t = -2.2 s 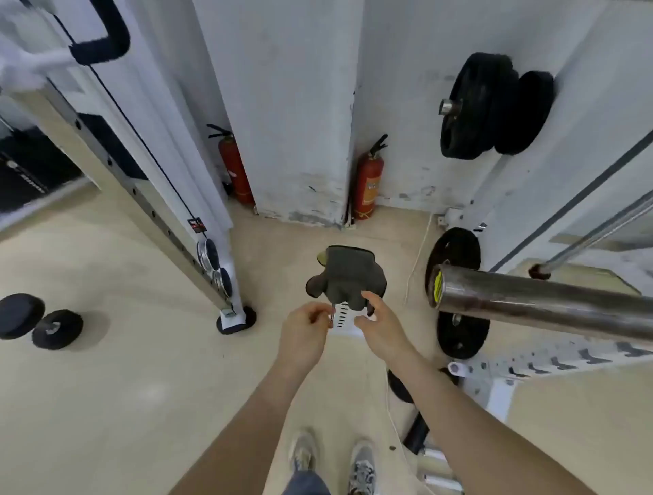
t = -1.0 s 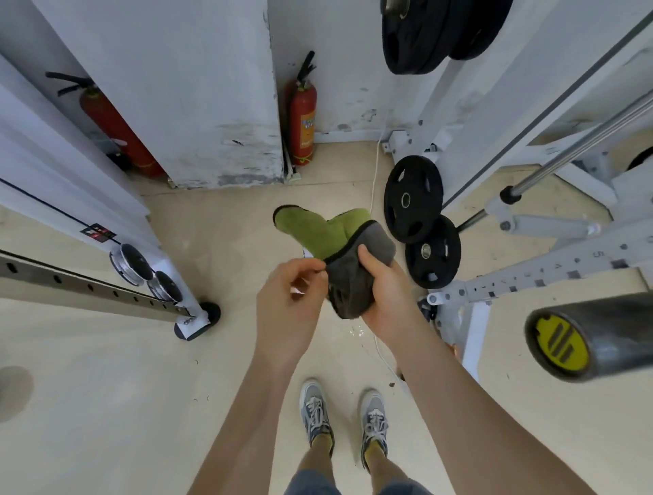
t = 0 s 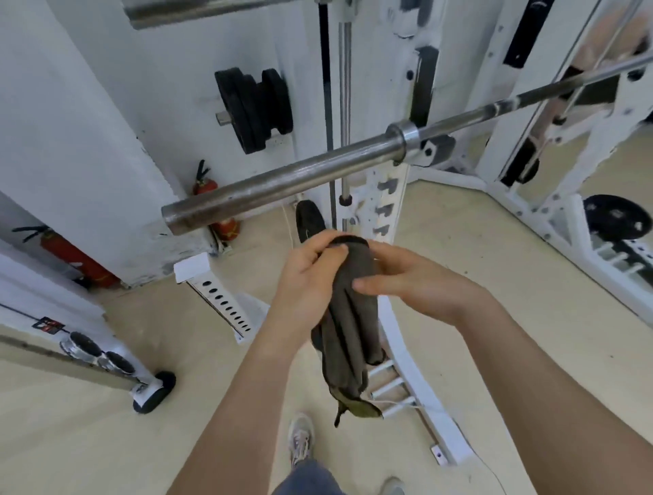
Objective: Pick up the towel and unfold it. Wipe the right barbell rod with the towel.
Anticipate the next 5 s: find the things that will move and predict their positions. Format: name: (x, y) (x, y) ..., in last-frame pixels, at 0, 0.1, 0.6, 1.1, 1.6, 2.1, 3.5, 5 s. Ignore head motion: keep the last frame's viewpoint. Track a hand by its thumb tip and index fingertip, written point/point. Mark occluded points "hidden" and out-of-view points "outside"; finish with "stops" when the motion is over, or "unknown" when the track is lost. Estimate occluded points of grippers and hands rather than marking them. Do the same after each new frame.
gray and green towel: (348, 322) (374, 314) (442, 209) (575, 156) outside outside (608, 81) (590, 92)
left hand: (339, 246)/(371, 245) (346, 209)/(375, 202) (401, 184)/(412, 165) (526, 143)/(532, 134) (648, 88)/outside (630, 106)/(637, 105) (595, 64)/(592, 64) (557, 77)/(539, 86)
right hand: (349, 283)/(331, 256) (366, 285)/(353, 277) (499, 153)/(492, 144) (613, 94)/(613, 67) outside outside (600, 80)/(599, 79) (588, 63)/(598, 77)

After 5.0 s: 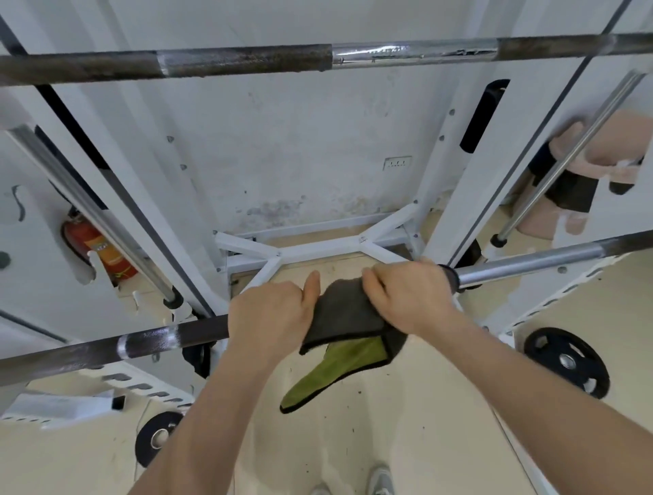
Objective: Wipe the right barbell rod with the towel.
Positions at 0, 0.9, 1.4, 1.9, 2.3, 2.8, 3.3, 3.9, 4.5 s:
gray and green towel: (352, 327) (438, 318) (486, 315) (480, 316) (624, 273) (566, 260) (643, 325) (610, 254) (605, 271)
left hand: (307, 287)/(305, 279) (304, 286)/(293, 306) (287, 294)/(300, 272) (474, 284)/(463, 265) (541, 261)/(519, 266) (557, 298)/(557, 252) (613, 280)/(597, 220) (633, 256)/(626, 249) (602, 253)/(583, 251)
right hand: (370, 272)/(390, 294) (357, 291)/(364, 308) (469, 260)/(473, 266) (478, 253)/(492, 272) (555, 248)/(549, 259) (589, 233)/(597, 253) (572, 254)/(555, 249) outside outside

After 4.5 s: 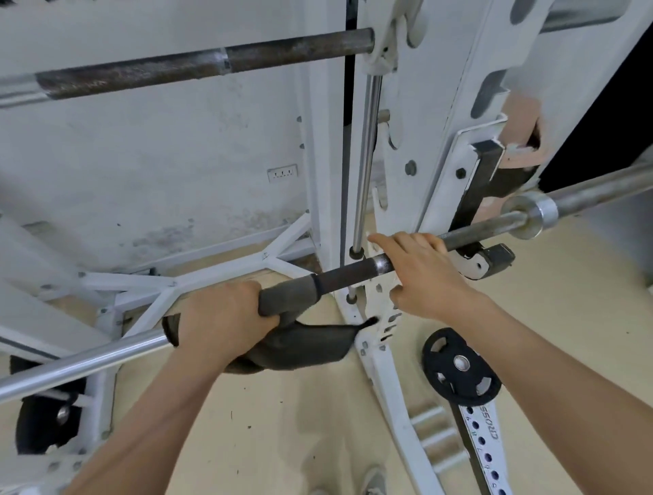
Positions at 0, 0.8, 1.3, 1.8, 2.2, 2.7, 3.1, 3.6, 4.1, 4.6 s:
gray and green towel: (278, 327) (359, 307) (366, 318) (404, 287) (466, 231) (462, 265) (469, 256) (563, 120) (558, 204) (543, 202)
left hand: (272, 306)/(254, 306) (389, 279)/(374, 262) (252, 273)/(249, 299) (376, 260)/(360, 276) (481, 292)/(467, 253) (452, 222)/(442, 227) (466, 220)/(448, 217) (437, 229)/(407, 255) (436, 231)/(406, 258) (424, 227)/(405, 251)
right hand: (394, 288)/(371, 237) (395, 278)/(376, 220) (356, 282)/(377, 266) (424, 255)/(419, 253) (527, 219)/(521, 223) (503, 218)/(484, 203) (469, 202)/(497, 215) (633, 44)/(611, 65) (554, 199)/(536, 179) (555, 186)/(551, 183)

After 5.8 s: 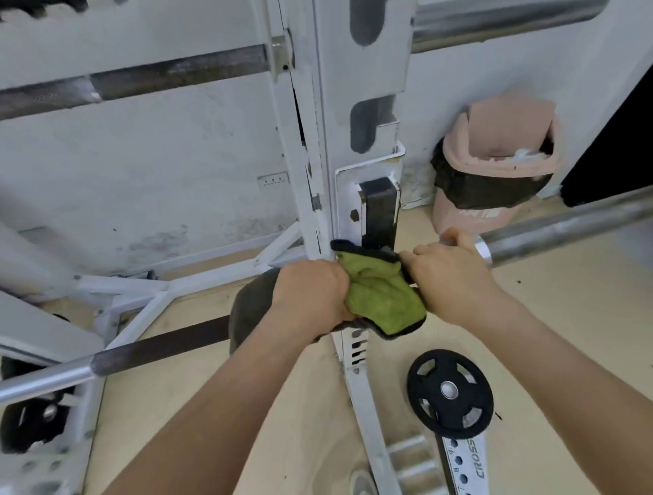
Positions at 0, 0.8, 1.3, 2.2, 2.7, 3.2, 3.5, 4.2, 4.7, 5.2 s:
gray and green towel: (347, 296) (362, 262) (333, 362) (285, 326) (281, 375) (283, 336) (298, 341) (416, 344) (502, 259) (556, 275)
left hand: (360, 298)/(335, 289) (316, 260)/(345, 222) (315, 343)/(317, 342) (209, 298)/(200, 320) (192, 324)/(193, 355) (195, 320)/(201, 304) (194, 315)/(210, 297) (358, 276)/(350, 293) (485, 257)/(479, 255) (485, 278)/(501, 265)
right hand: (420, 270)/(408, 270) (408, 282)/(414, 265) (394, 284)/(382, 250) (247, 339)/(238, 298) (249, 321)/(244, 291) (283, 305)/(276, 273) (260, 278)/(282, 282) (427, 252)/(407, 220) (510, 238)/(507, 179) (590, 258)/(587, 206)

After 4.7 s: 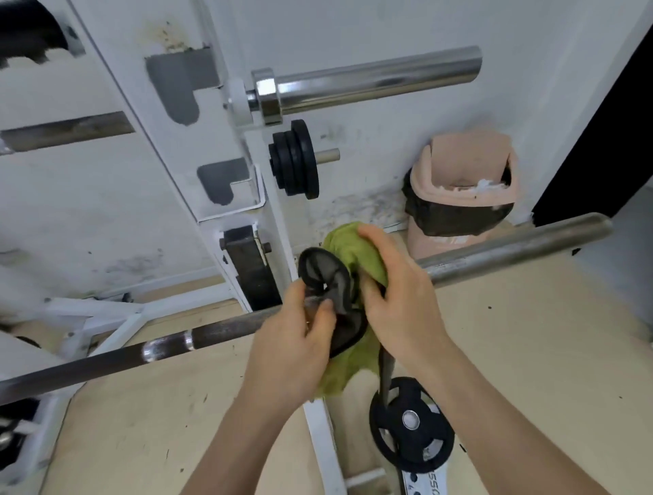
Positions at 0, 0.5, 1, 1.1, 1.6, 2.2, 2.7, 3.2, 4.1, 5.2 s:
gray and green towel: (349, 301) (388, 317) (373, 289) (378, 291) (436, 282) (428, 301) (434, 284) (472, 286) (473, 261) (571, 266)
left hand: (329, 300)/(327, 297) (331, 318)/(346, 307) (346, 301)/(341, 285) (346, 302)/(344, 282) (362, 322)/(353, 273) (371, 322)/(351, 267) (368, 293)/(356, 275) (382, 299)/(374, 286) (448, 303)/(437, 247) (479, 258)/(448, 266)
right hand: (366, 280)/(355, 228) (419, 302)/(410, 255) (360, 240)/(379, 202) (349, 272)/(353, 241) (386, 245)/(380, 235) (437, 242)/(434, 224) (436, 246)/(433, 225) (488, 232)/(483, 221) (480, 233)/(473, 220) (561, 202)/(552, 204)

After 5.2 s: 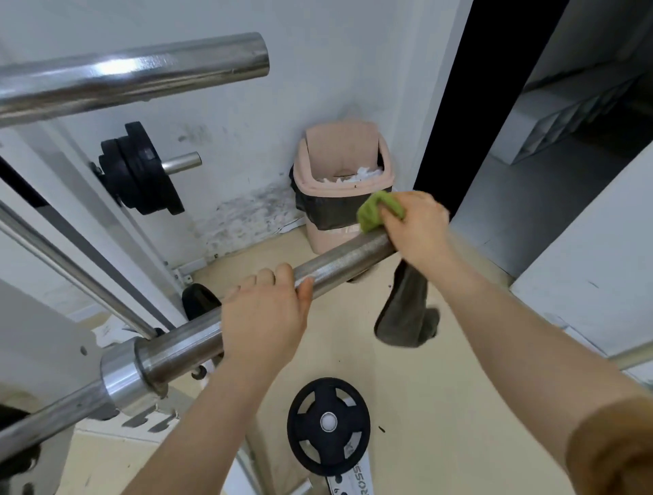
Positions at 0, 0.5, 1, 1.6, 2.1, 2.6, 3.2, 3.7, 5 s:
gray and green towel: (403, 265) (357, 261) (259, 341) (195, 389) (165, 374) (178, 376) (77, 472) (108, 337) (192, 383)
left hand: (303, 283)/(279, 294) (287, 276)/(264, 298) (123, 350)/(132, 364) (147, 409)/(121, 346) (157, 408)/(134, 333) (137, 353)/(144, 334) (71, 393)/(108, 361) (76, 409)/(83, 370) (119, 410)/(119, 353)
right hand: (382, 202)/(380, 203) (346, 229)/(351, 224) (186, 330)/(193, 312) (126, 298)/(143, 309) (163, 382)/(184, 355) (165, 363)/(149, 359) (45, 332)/(51, 385) (50, 303)/(89, 280) (118, 301)/(160, 312)

